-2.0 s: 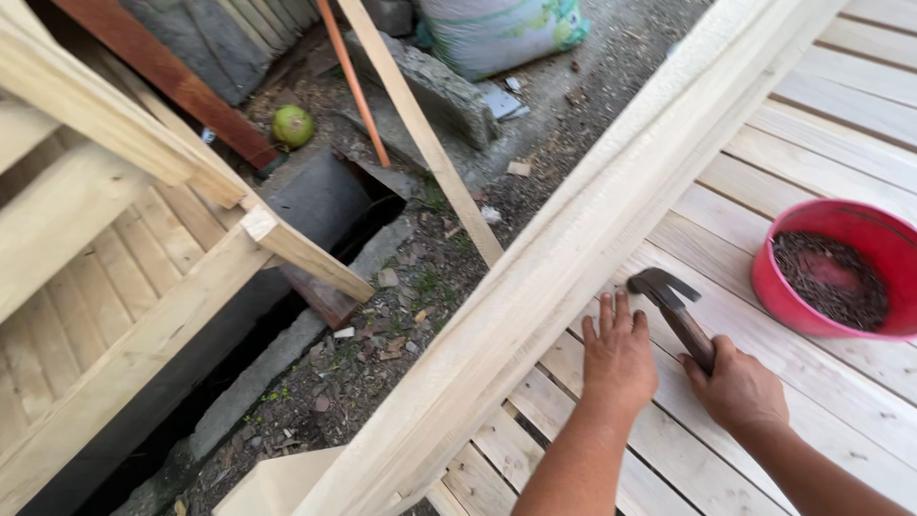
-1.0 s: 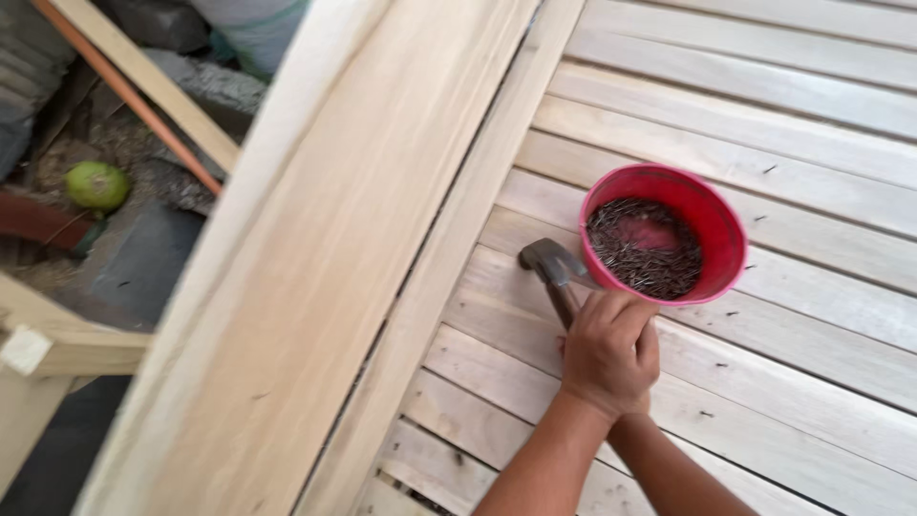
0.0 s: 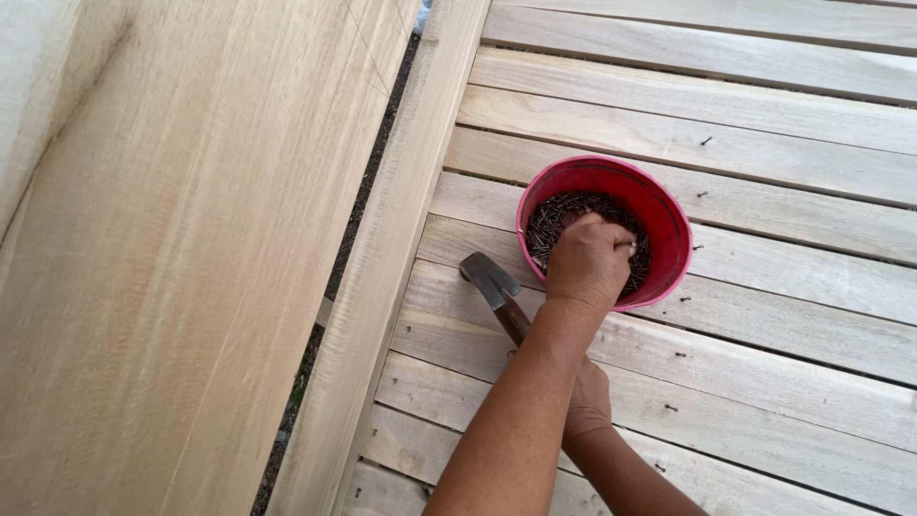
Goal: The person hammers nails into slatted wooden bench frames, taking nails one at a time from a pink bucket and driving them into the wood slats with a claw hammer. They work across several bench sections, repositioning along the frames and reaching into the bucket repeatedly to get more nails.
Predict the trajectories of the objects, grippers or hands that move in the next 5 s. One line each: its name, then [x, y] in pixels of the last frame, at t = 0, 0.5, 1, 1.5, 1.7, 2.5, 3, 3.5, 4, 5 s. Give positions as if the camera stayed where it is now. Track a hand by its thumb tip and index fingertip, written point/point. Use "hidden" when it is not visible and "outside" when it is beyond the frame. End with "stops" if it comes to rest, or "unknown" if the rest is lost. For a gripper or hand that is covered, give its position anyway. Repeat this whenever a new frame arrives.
claw hammer with wooden handle: [510, 315] [518, 315] [538, 307] [563, 276] [560, 287] [545, 327] [522, 317] [509, 325] [505, 312] [492, 318]
small dark nail: hidden hidden hidden [437, 304] [442, 289] [438, 286] [448, 285] [445, 284] [437, 284] [437, 284]
left hand: [627, 247]/[632, 243] [619, 232]/[632, 217] [642, 283]/[653, 267] [441, 305]/[439, 295] [440, 291]/[438, 286] [440, 289]/[438, 289] [448, 290]/[445, 289] [446, 288]/[447, 286] [440, 289]/[435, 284] [452, 307]/[452, 299]
right hand: [512, 359]/[542, 376] [514, 360]/[544, 381] [539, 352]/[553, 350] [556, 320]/[584, 306] [553, 333]/[580, 329] [548, 376]/[568, 359] [517, 364]/[544, 359] [504, 365]/[532, 358] [504, 359]/[530, 353] [489, 365]/[508, 354]

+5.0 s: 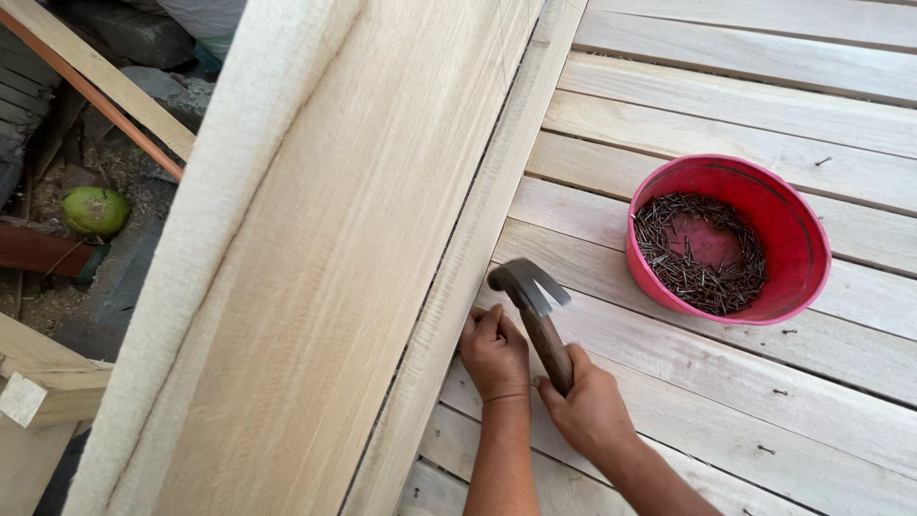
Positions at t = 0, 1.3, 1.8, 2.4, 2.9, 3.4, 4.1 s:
claw hammer with wooden handle: [543, 330] [584, 283] [592, 285] [597, 285] [619, 277] [610, 286] [599, 288]
small dark nail: hidden hidden hidden hidden [507, 279] [509, 251] [501, 244]
left hand: [501, 314]/[501, 306] [697, 263]/[699, 283] [718, 276]/[712, 275] [712, 268]/[725, 238] [506, 281]/[506, 273] [505, 257]/[505, 251] [503, 250]/[500, 249]
right hand: [536, 377]/[556, 368] [588, 337]/[608, 323] [583, 332]/[607, 314] [586, 339]/[614, 344] [607, 328]/[626, 326] [598, 337]/[614, 326] [593, 343]/[614, 339]

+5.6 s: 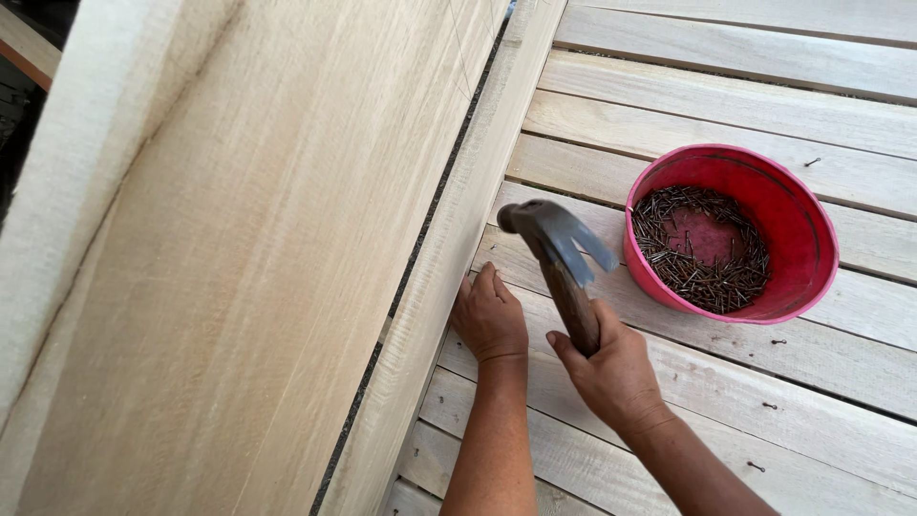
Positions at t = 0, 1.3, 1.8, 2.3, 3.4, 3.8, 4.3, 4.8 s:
claw hammer with wooden handle: [567, 291] [554, 285] [579, 259] [583, 260] [586, 257] stops
small dark nail: hidden hidden hidden hidden [738, 259] [732, 243] [736, 235] [700, 225]
left hand: [494, 275]/[491, 267] [499, 275]/[494, 267] [509, 277]/[501, 266] [723, 276]/[710, 263] [734, 259]/[745, 254] [723, 249]/[729, 251] [726, 242]/[733, 237] [704, 226]/[698, 219]
right hand: [548, 336]/[573, 330] [543, 335]/[563, 333] [579, 313]/[596, 303] [577, 310]/[596, 299] [579, 316]/[607, 313] [575, 331]/[616, 306] [577, 319]/[619, 308] [584, 310]/[616, 298]

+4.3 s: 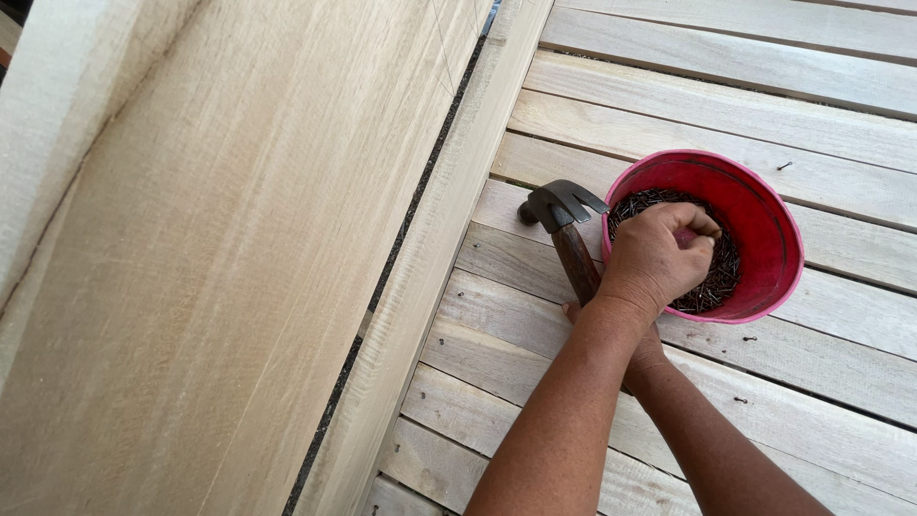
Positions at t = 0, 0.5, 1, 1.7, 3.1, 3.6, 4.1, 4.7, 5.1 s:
claw hammer with wooden handle: [573, 254] [570, 249] [598, 244] [578, 252] [573, 267] [560, 260] [553, 266] [554, 260] [561, 264]
small dark nail: [714, 236] [678, 225] [491, 248] [504, 229] [492, 209] stops
left hand: [704, 243]/[711, 238] [683, 227]/[677, 220] [497, 252]/[494, 243] [503, 244]/[499, 237] [495, 228]/[493, 228] [487, 231]/[481, 225] [494, 249]/[486, 242] stops
right hand: [560, 318]/[601, 307] [567, 309]/[598, 297] [599, 299]/[615, 291] [572, 301]/[591, 298] [563, 315]/[589, 322] [548, 310]/[572, 312] [538, 319]/[548, 312] [542, 312]/[551, 303] [550, 321]/[559, 310]

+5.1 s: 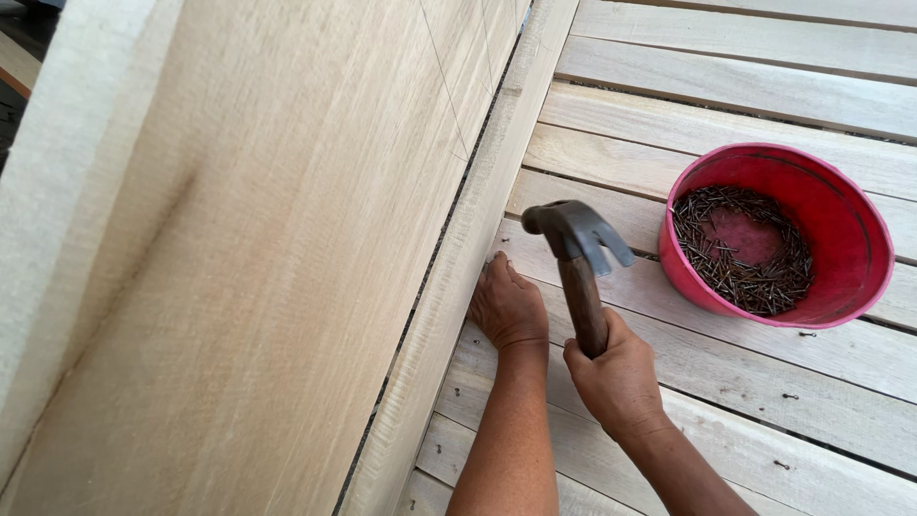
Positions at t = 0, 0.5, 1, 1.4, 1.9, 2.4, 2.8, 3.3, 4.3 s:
claw hammer with wooden handle: [579, 287] [550, 280] [604, 251] [615, 217] [622, 245] [625, 243] [631, 240] [634, 249] [623, 276]
small dark nail: hidden hidden hidden hidden hidden [786, 237] [662, 243] [528, 250] [525, 231]
left hand: [510, 267]/[503, 257] [507, 269]/[502, 257] [508, 265]/[499, 254] [708, 218]/[711, 213] [780, 275]/[770, 269] [771, 242]/[772, 243] [746, 240]/[755, 223] [526, 249]/[530, 239] [525, 233]/[522, 228]
right hand: [567, 345]/[576, 333] [558, 342]/[566, 330] [608, 314]/[615, 295] [611, 293]/[626, 277] [610, 294]/[625, 283] [612, 310]/[626, 303] [616, 313]/[630, 309] [620, 306]/[636, 300] [609, 330]/[623, 327]

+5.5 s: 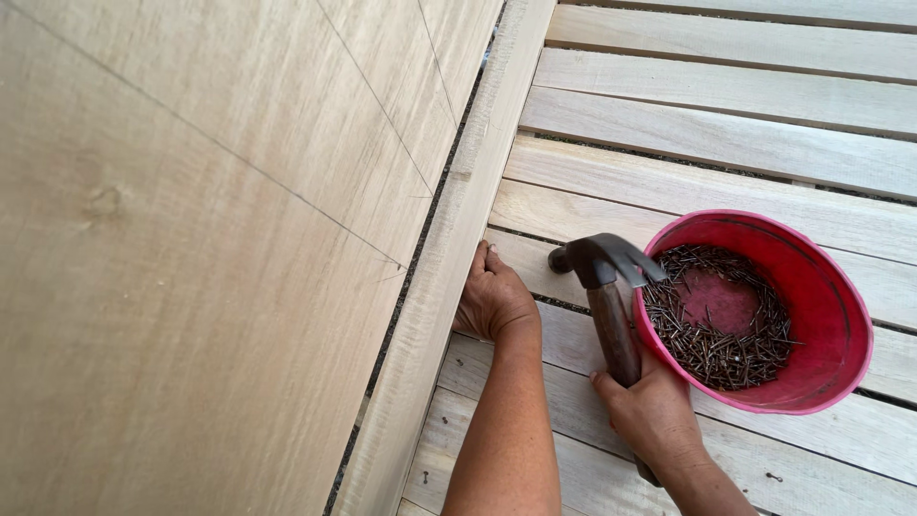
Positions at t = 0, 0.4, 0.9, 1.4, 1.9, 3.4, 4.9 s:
claw hammer with wooden handle: [610, 318] [578, 304] [553, 301] [550, 303] [567, 291] [612, 300] outside
left hand: [493, 249]/[491, 249] [494, 252]/[491, 250] [496, 257]/[490, 252] [508, 294]/[499, 275] [512, 294]/[502, 273] [526, 282]/[518, 265] [826, 294]/[789, 188]
right hand: [594, 377]/[616, 357] [567, 362]/[586, 352] [553, 357]/[566, 343] [556, 359]/[564, 339] [563, 352]/[573, 324] [604, 368]/[606, 342] [877, 374]/[877, 412]

